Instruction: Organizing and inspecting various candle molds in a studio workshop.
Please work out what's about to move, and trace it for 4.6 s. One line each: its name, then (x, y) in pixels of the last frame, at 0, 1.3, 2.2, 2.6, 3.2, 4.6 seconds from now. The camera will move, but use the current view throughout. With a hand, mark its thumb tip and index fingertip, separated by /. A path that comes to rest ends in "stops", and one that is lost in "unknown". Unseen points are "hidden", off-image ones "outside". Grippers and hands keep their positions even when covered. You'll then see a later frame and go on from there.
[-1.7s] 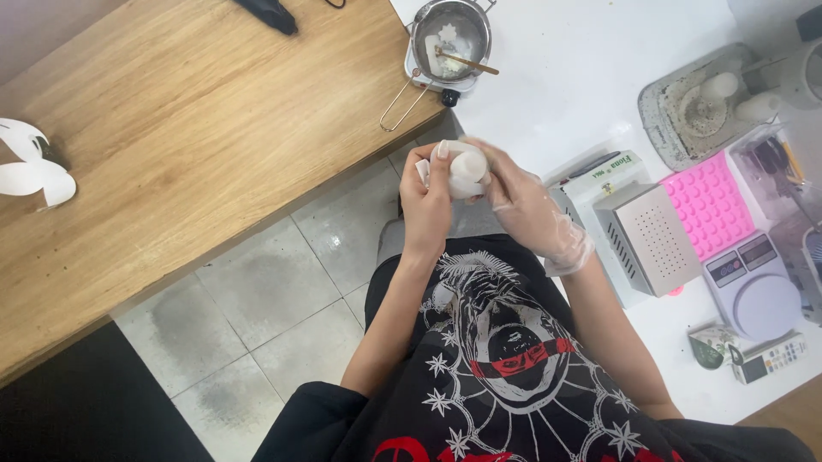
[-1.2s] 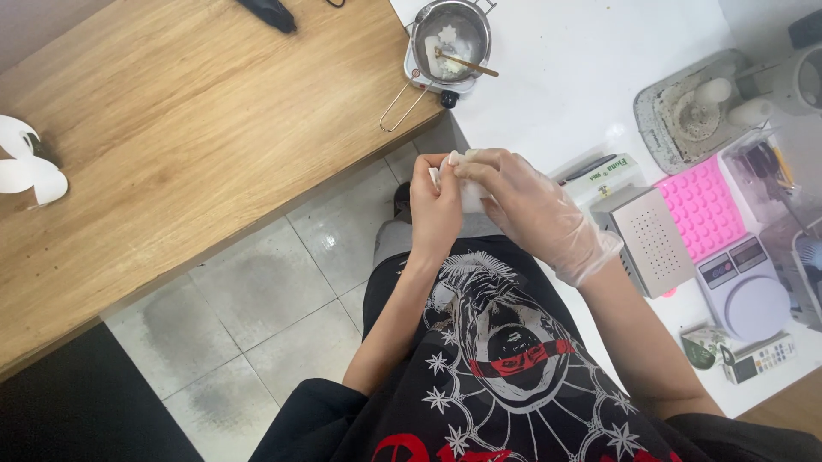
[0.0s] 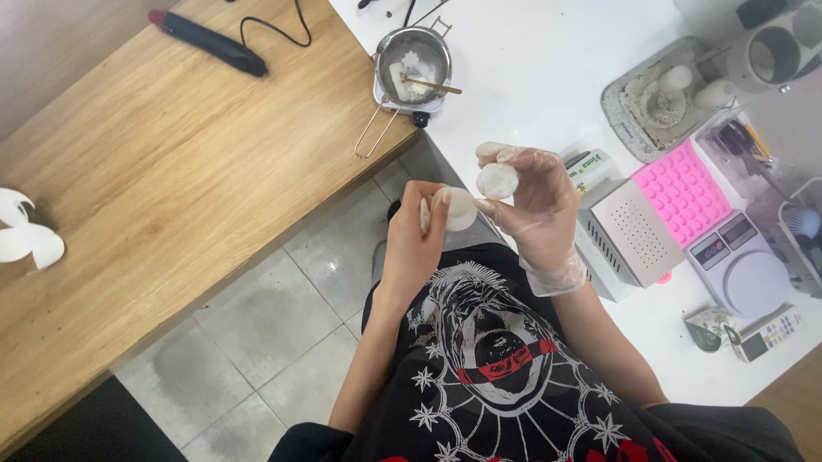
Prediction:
translucent round silicone mold: (457, 209) (442, 247) (443, 254) (463, 242) (456, 228) (615, 172)
small white wax figure: (497, 181) (718, 174) (675, 150) (638, 132) (434, 72) (424, 73)
folded white tissue: (424, 214) (403, 245) (406, 251) (429, 243) (424, 244) (520, 195)
left hand: (445, 196)/(441, 192) (425, 233)/(422, 233) (429, 240)/(424, 238) (448, 229)/(445, 230) (444, 228)/(439, 226) (556, 201)/(540, 181)
right hand: (478, 206)/(507, 166) (704, 167)/(797, 155) (665, 153)/(708, 128) (686, 129)/(635, 111) (437, 78)/(435, 52) (580, 203)/(607, 156)

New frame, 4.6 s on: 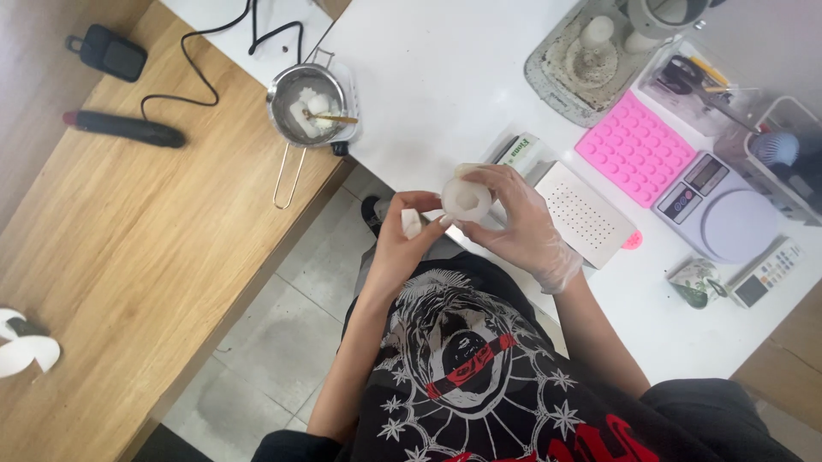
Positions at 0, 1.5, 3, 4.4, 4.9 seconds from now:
translucent round silicone mold: (466, 199) hidden (604, 82) stops
translucent round silicone mold: (597, 32) (597, 32) (380, 205) (393, 195) (392, 197)
folded white tissue: (412, 223) (446, 254) (343, 241) stops
left hand: (448, 222)/(432, 203) (445, 242)/(437, 235) (358, 219)/(364, 215) (353, 211)/(362, 208) (346, 215)/(366, 207)
right hand: (465, 224)/(474, 172) (604, 47)/(618, 24) (352, 238)/(343, 198) (372, 205)/(368, 194) (373, 199)/(370, 200)

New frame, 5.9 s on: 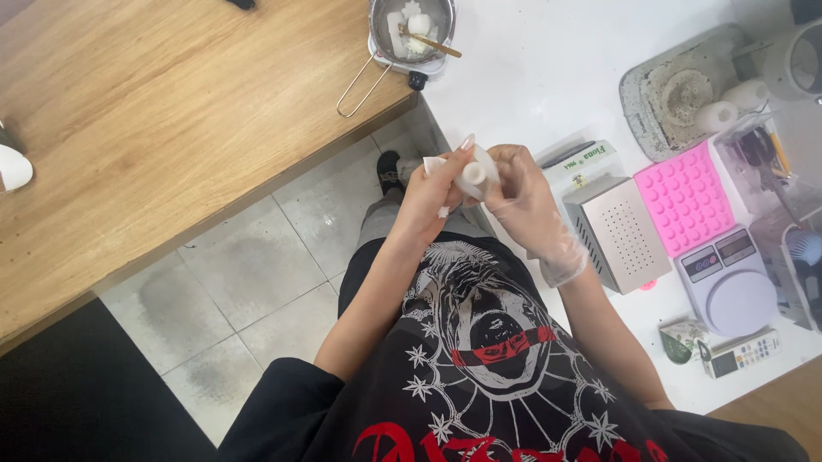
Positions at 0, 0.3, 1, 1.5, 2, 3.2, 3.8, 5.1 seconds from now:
translucent round silicone mold: (477, 175) (484, 189) (514, 223) (520, 256) (523, 216) (539, 163) (542, 162) (517, 179)
folded white tissue: (435, 168) (443, 178) (491, 208) (497, 239) (493, 211) hidden (513, 176) (471, 165)
left hand: (461, 145)/(470, 168) (472, 164)/(478, 178) (504, 195)/(496, 218) (513, 233)/(502, 244) (515, 206)/(504, 214) (551, 156)/(547, 143) (552, 164)/(538, 161) (502, 141)/(508, 172)
right hand: (482, 179)/(485, 157) (490, 202)/(490, 156) (533, 222)/(517, 198) (528, 264)/(517, 238) (523, 236)/(523, 208) (564, 147)/(542, 128) (571, 159)/(542, 158) (531, 180)/(501, 178)

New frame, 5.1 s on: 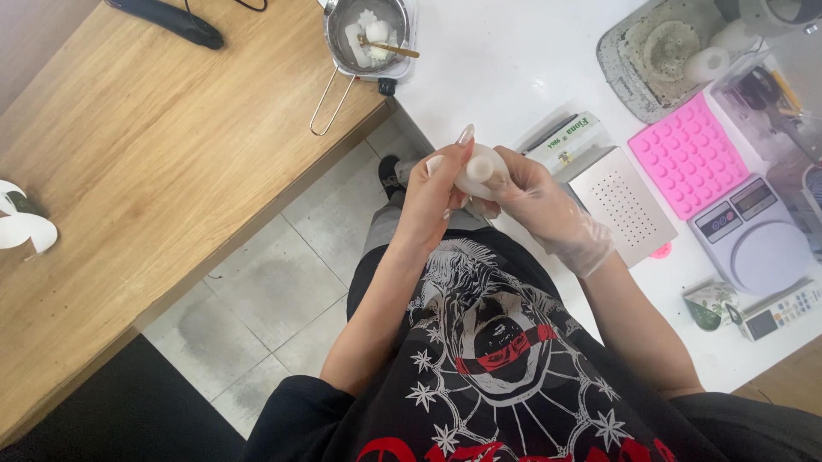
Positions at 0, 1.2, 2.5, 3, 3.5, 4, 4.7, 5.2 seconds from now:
translucent round silicone mold: (480, 173) (484, 187) (476, 195) (442, 193) (405, 208) (381, 219) (470, 201) (671, 119)
small white wax figure: (479, 167) (490, 186) (490, 185) (521, 159) (420, 134) (364, 29) hidden hidden
folded white tissue: (434, 167) (447, 181) (449, 191) hidden hidden hidden (450, 226) (435, 209)
left hand: (459, 138)/(473, 167) (476, 161)/(470, 193) (475, 174)/(459, 205) (434, 173)/(446, 190) (392, 190)/(412, 206) (366, 204)/(388, 219) (457, 189)/(469, 199) (457, 200)/(452, 198)
right hand: (489, 174)/(466, 175) (491, 201)/(485, 150) (492, 201)/(492, 169) (537, 164)/(502, 149) (430, 129)/(414, 122) (359, 40)/(369, 17) (465, 222)/(470, 178) (639, 139)/(684, 96)

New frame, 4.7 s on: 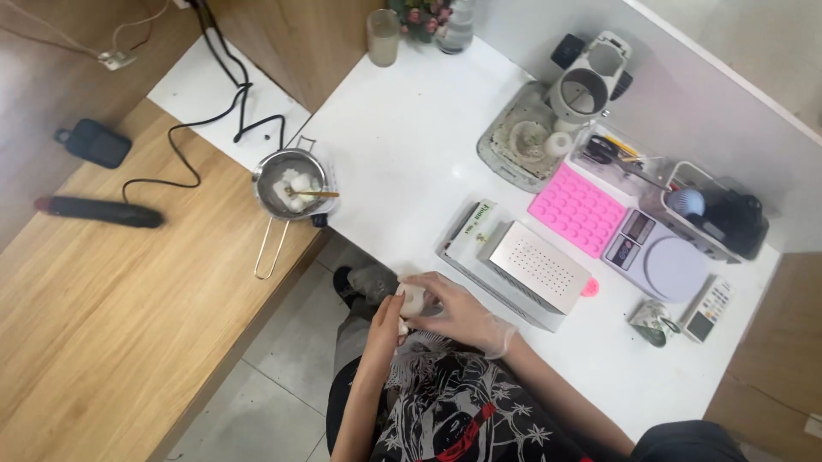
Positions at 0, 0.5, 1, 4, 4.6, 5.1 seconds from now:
translucent round silicone mold: (411, 300) (535, 198) (555, 168) hidden hidden hidden
folded white tissue: (402, 327) (383, 316) (376, 332) (164, 368) outside outside
left hand: (398, 293)/(412, 297) (400, 302)/(397, 301) (372, 316)/(378, 310) (160, 362)/(162, 359) outside outside
right hand: (409, 322)/(403, 282) (520, 217)/(536, 180) (545, 176)/(565, 161) (60, 215)/(47, 199) outside unknown

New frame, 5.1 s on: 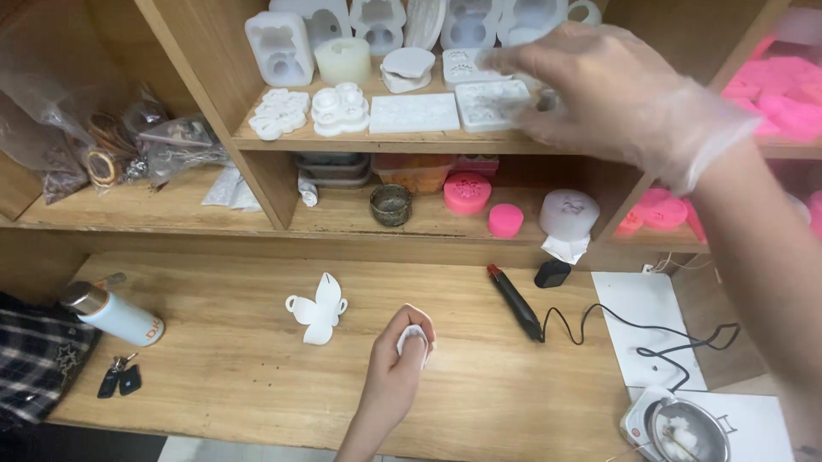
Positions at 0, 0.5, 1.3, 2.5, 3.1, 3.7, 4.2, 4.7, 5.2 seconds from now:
folded white tissue: (412, 341) (416, 346) (397, 332) (286, 290) (314, 293) (345, 308) (380, 333) (422, 341) outside
flat white rectangular silicone mold: (414, 113) (414, 113) (414, 113) (404, 114) (388, 107) (405, 115) (466, 277) (497, 309) outside
left hand: (422, 341)/(430, 343) (421, 344)/(428, 346) (401, 325)/(411, 323) (291, 289)/(296, 290) (320, 292)/(325, 294) (349, 305)/(354, 307) (399, 323)/(409, 311) (447, 338)/(454, 342) outside
right hand: (526, 105)/(500, 48) (512, 133)/(499, 59) (503, 127)/(493, 73) (399, 150)/(413, 89) (387, 154)/(383, 66) (401, 147)/(413, 74) (475, 279)/(485, 270) (490, 324)/(496, 311) outside

